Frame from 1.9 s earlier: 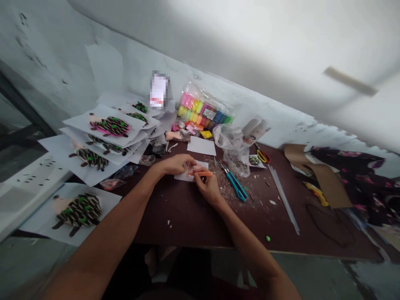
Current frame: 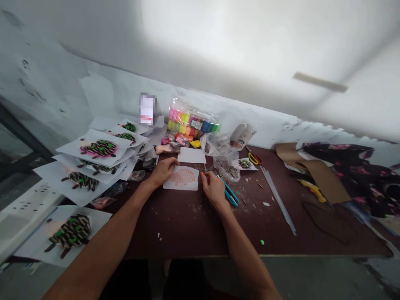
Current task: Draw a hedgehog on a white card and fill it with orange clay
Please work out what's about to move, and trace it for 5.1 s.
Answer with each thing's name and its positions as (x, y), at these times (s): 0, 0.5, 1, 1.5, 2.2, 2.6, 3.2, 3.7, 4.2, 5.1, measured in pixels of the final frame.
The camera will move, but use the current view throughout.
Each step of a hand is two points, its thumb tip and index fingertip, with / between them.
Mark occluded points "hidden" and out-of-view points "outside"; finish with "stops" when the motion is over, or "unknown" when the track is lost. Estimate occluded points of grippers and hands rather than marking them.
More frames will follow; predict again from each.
left hand: (173, 166)/(179, 166) (169, 161)/(176, 160) (167, 168)/(176, 165) (168, 174)/(175, 166) (172, 184)/(172, 169) (172, 186)/(174, 169) (164, 188)/(172, 168) (169, 189)/(175, 174) (169, 189)/(174, 173) (158, 174)/(166, 167)
right hand: (202, 175)/(203, 176) (201, 177)/(200, 182) (199, 176)/(199, 180) (203, 173)/(202, 177) (202, 177)/(204, 178) (207, 176)/(208, 174) (198, 181)/(193, 181) (196, 187)/(188, 186) (193, 189)/(187, 191) (192, 169)/(188, 170)

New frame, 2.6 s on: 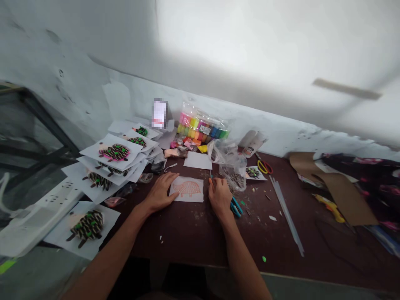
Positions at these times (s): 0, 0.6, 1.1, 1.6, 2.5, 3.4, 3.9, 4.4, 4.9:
yellow clay packet: (203, 148) (203, 148) (203, 148) (203, 148) (203, 148) (203, 148) (203, 148) (192, 154) (179, 161)
left hand: (176, 191)/(179, 174) (168, 192)/(177, 173) (174, 193)/(180, 179) (173, 193)/(179, 178) (164, 179)/(172, 172) (182, 175)/(185, 168) (182, 171)/(185, 167) (181, 171)/(185, 167) (173, 165)/(179, 155)
right hand: (211, 184)/(212, 182) (202, 188)/(197, 188) (199, 194)/(192, 192) (196, 196)/(190, 197) (196, 176)/(193, 176) (196, 156)/(199, 154) (199, 152)/(200, 149) unknown

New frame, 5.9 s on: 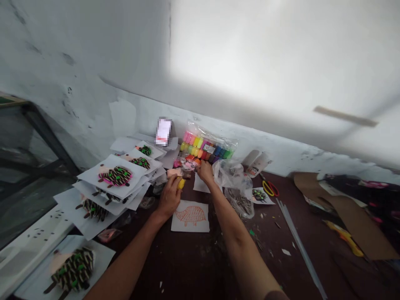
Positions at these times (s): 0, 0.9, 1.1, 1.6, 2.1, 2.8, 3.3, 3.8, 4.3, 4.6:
orange clay packet: (198, 163) (201, 165) (204, 166) (197, 197) (202, 186) (192, 185) (189, 200) (187, 198) (188, 201) (191, 197)
left hand: (178, 188)/(183, 178) (180, 189)/(183, 185) (180, 191)/(184, 183) (181, 191)/(185, 192) (184, 193)/(188, 193) (192, 189)/(192, 182) (192, 195)/(193, 190) (190, 196)/(188, 186) (190, 196)/(189, 193) (188, 190)/(184, 182)
right hand: (198, 167)/(200, 162) (201, 165)/(199, 162) (205, 167)/(205, 160) (203, 193)/(194, 189) (207, 189)/(203, 185) (195, 186)/(193, 184) (196, 193)/(192, 196) (195, 197)/(192, 201) (194, 199)/(193, 203) (196, 195)/(198, 202)

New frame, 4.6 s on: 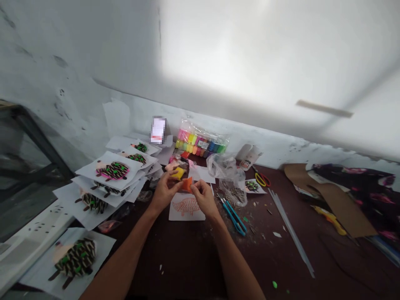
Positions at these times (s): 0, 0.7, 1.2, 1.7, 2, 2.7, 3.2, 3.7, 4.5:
left hand: (183, 181)/(179, 175) (190, 186)/(185, 186) (189, 184)/(185, 188) (187, 184)/(184, 189) (188, 184)/(185, 189) (186, 187)/(186, 193) stops

